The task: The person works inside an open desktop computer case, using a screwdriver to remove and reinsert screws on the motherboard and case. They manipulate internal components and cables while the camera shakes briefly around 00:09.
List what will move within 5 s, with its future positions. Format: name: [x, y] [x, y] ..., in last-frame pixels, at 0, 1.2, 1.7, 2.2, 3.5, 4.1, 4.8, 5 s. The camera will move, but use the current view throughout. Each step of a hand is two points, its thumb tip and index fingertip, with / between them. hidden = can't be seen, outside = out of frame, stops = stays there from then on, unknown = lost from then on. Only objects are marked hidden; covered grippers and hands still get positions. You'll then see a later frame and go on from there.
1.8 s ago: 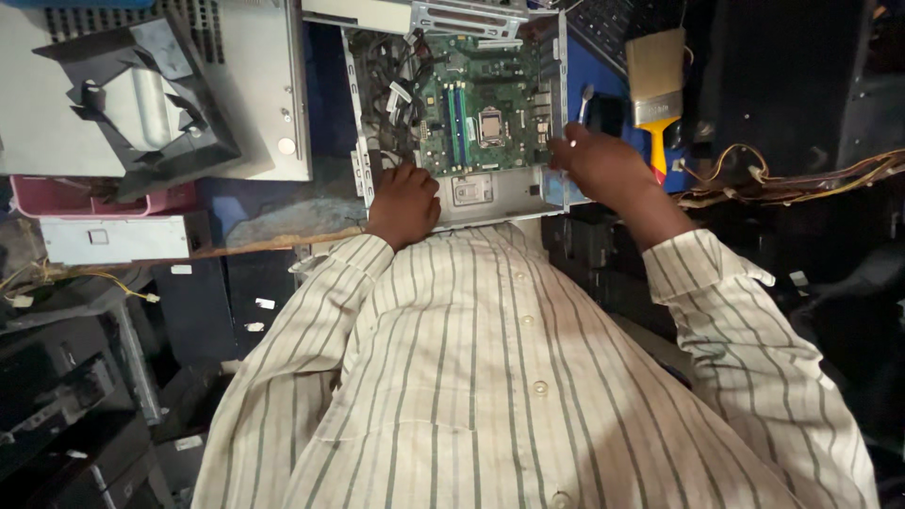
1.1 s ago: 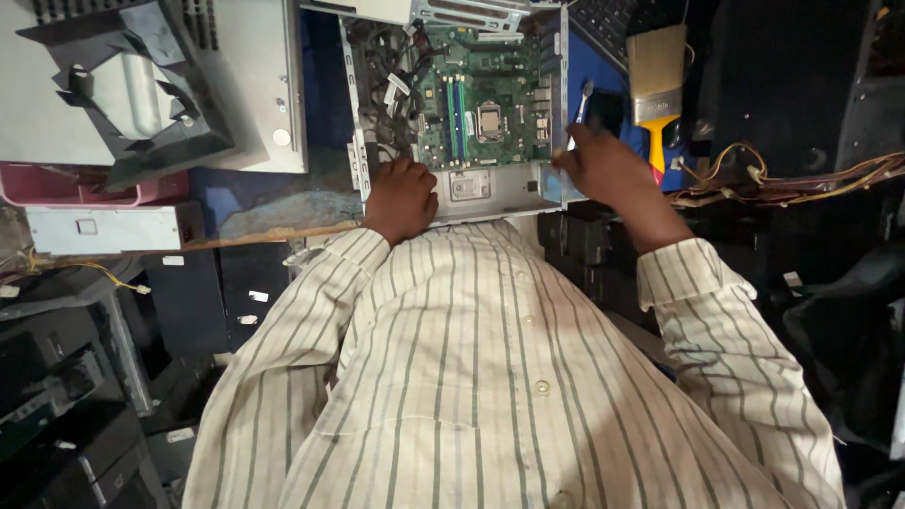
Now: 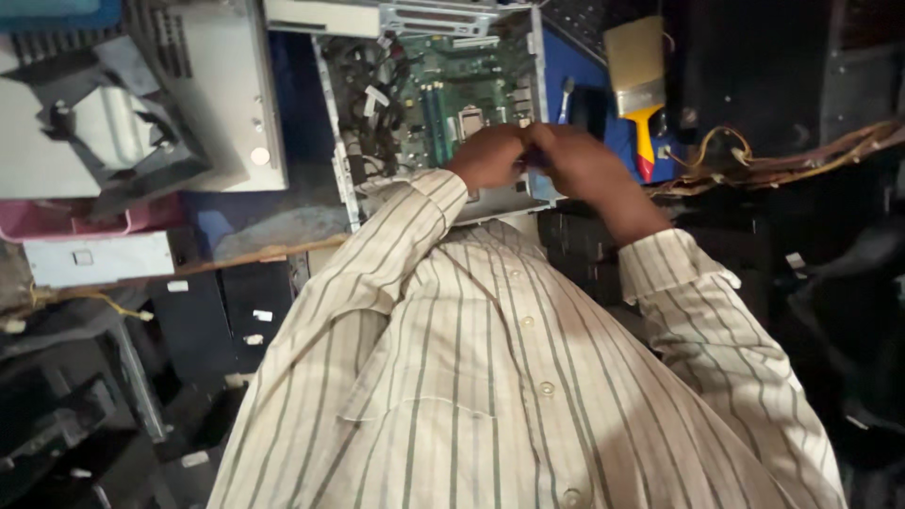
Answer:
blue-handled screwdriver: [532, 157] [526, 150] [536, 150] [527, 155] [512, 155] [516, 159] [514, 157] [517, 165]
left hand: [517, 171]/[526, 154] [537, 168]/[536, 148] [528, 166]/[542, 144] [523, 167]/[530, 151] [515, 161]/[528, 135] [517, 167]/[521, 144] [516, 169]/[524, 132] [519, 171]/[519, 146]
right hand: [531, 167]/[530, 145] [549, 166]/[530, 130] [538, 174]/[553, 142] [548, 165]/[530, 140] [529, 168]/[534, 155] [539, 178]/[528, 148] [535, 174]/[538, 148] [544, 174]/[519, 154]

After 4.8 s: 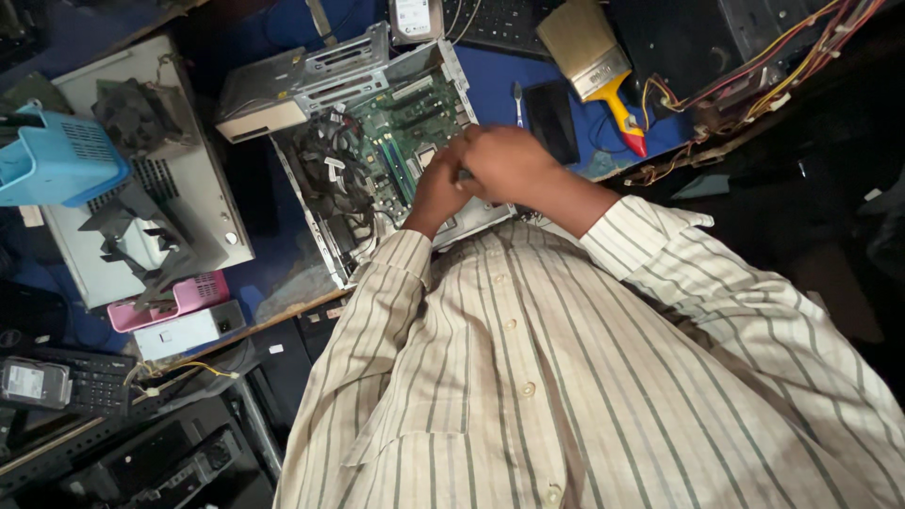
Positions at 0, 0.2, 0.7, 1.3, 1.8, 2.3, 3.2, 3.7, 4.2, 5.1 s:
blue-handled screwdriver: [464, 174] [466, 181] [462, 168] [458, 181] [463, 180] [463, 169] [455, 180] [413, 195] [365, 230] [235, 323]
small metal screw: hidden hidden hidden hidden hidden hidden hidden [470, 176] [435, 188] [213, 155]
left hand: [478, 183]/[474, 147] [484, 183]/[476, 161] [475, 180]/[470, 154] [478, 185]/[470, 157] [478, 182]/[470, 160] [478, 182]/[468, 161] [477, 184]/[468, 173] [443, 193]/[431, 180] [396, 218]/[383, 207] [256, 305]/[241, 298]
right hand: [476, 185]/[475, 161] [475, 185]/[444, 174] [471, 183]/[477, 166] [466, 194]/[449, 167] [477, 187]/[448, 172] [466, 185]/[462, 157] [509, 173]/[502, 149] [506, 178]/[500, 160] [448, 186]/[439, 185] [216, 157]/[211, 152]

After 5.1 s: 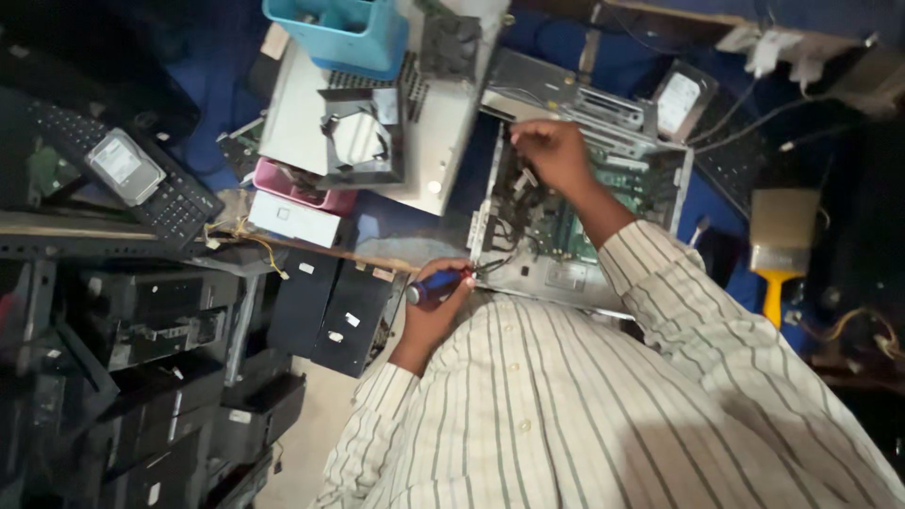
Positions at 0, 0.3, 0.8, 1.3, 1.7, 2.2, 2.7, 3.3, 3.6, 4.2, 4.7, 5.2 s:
blue-handled screwdriver: [443, 281] [406, 275] [413, 268] [411, 266] [450, 263] [577, 276] [550, 249] [556, 256] [557, 255] [563, 277] [552, 259] hidden
small metal screw: [513, 136] [468, 115] [403, 129] hidden hidden hidden hidden hidden hidden hidden hidden hidden
left hand: [471, 281]/[464, 266] [434, 276]/[425, 261] [442, 267]/[436, 254] [437, 266]/[431, 250] [474, 264]/[465, 247] [593, 281]/[592, 266] [572, 260]/[565, 251] [572, 266]/[568, 255] [575, 267]/[570, 257] [583, 281]/[572, 269] [558, 267]/[554, 250] [555, 268]/[544, 255]
right hand: [516, 139]/[513, 132] [470, 118]/[469, 113] [409, 135]/[404, 124] [428, 151]/[422, 137] [541, 241]/[535, 233] [617, 325]/[617, 319] [658, 344]/[664, 344] [659, 338]/[673, 344] [658, 338]/[673, 346] [659, 338]/[673, 346] [574, 271]/[594, 270] [572, 275]/[575, 272]

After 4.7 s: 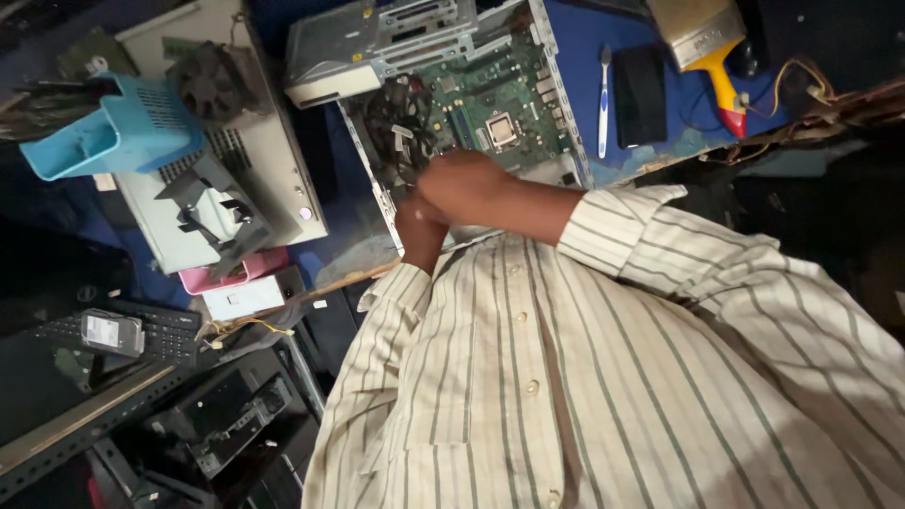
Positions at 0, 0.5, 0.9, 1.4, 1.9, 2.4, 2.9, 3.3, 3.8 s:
right hand: [424, 218]/[448, 201] [440, 214]/[445, 208] [429, 207]/[429, 197] [433, 197]/[435, 192] [420, 206]/[417, 198] [420, 216]/[436, 195] [409, 199]/[430, 207] [421, 221]/[407, 197] [427, 210]/[409, 185]

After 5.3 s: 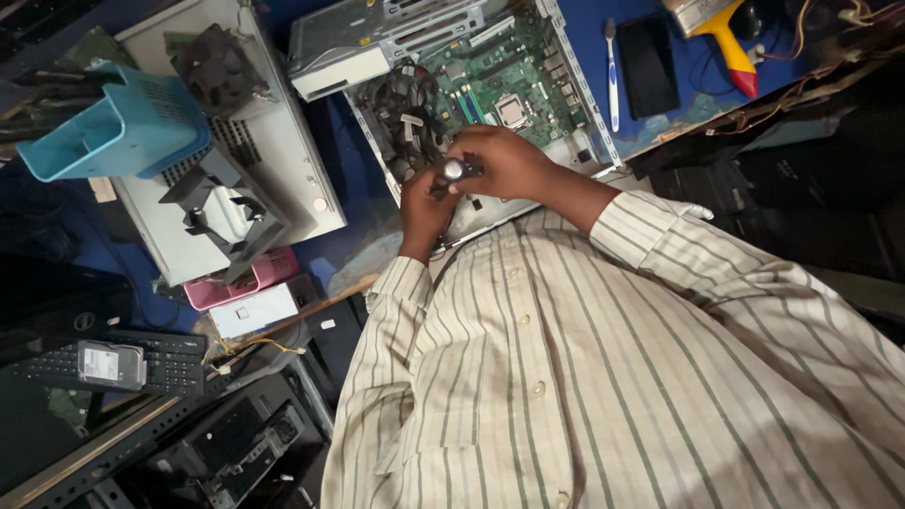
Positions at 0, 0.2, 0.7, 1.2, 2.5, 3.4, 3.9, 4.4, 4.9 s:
blue-handled screwdriver: [452, 171] [451, 173] [457, 178] [433, 193] [438, 190] [434, 199] [434, 196] [450, 191] [451, 169]
right hand: [459, 192]/[456, 165] [462, 187]/[444, 162] [468, 194]/[443, 168] [447, 186]/[445, 178] [460, 188]/[437, 179] [450, 191]/[447, 183] [456, 194]/[444, 184] [519, 194]/[522, 171] [560, 159]/[561, 152]

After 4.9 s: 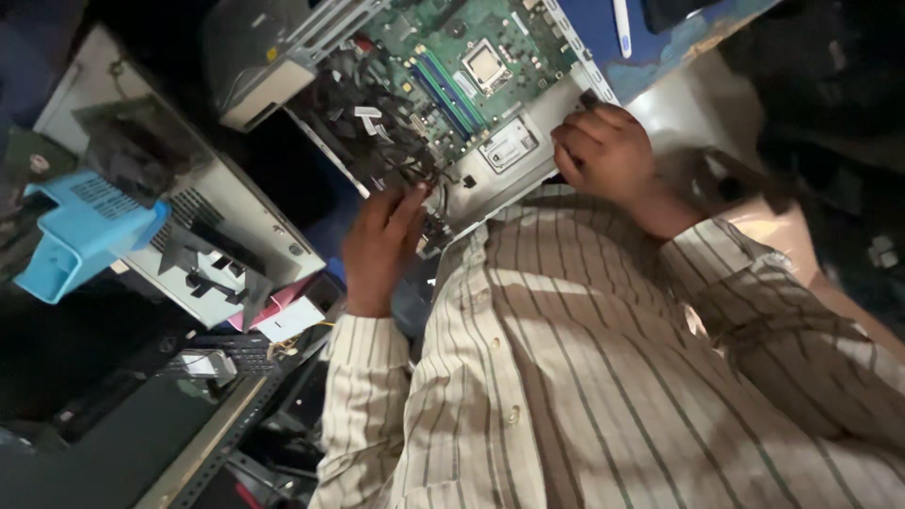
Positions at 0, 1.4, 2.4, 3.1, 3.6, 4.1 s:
blue-handled screwdriver: [419, 206] [444, 217] [445, 216] [440, 213] [440, 240] hidden
left hand: [422, 214]/[419, 191] [448, 219]/[449, 197] [448, 240]/[454, 207] [448, 216]/[440, 206] [439, 211]/[455, 219] [432, 215]/[454, 218]
right hand: [558, 146]/[557, 139] [557, 135]/[558, 134] [561, 134]/[561, 125] [560, 131]/[559, 126] [557, 148]/[554, 141] [415, 275]/[420, 253]

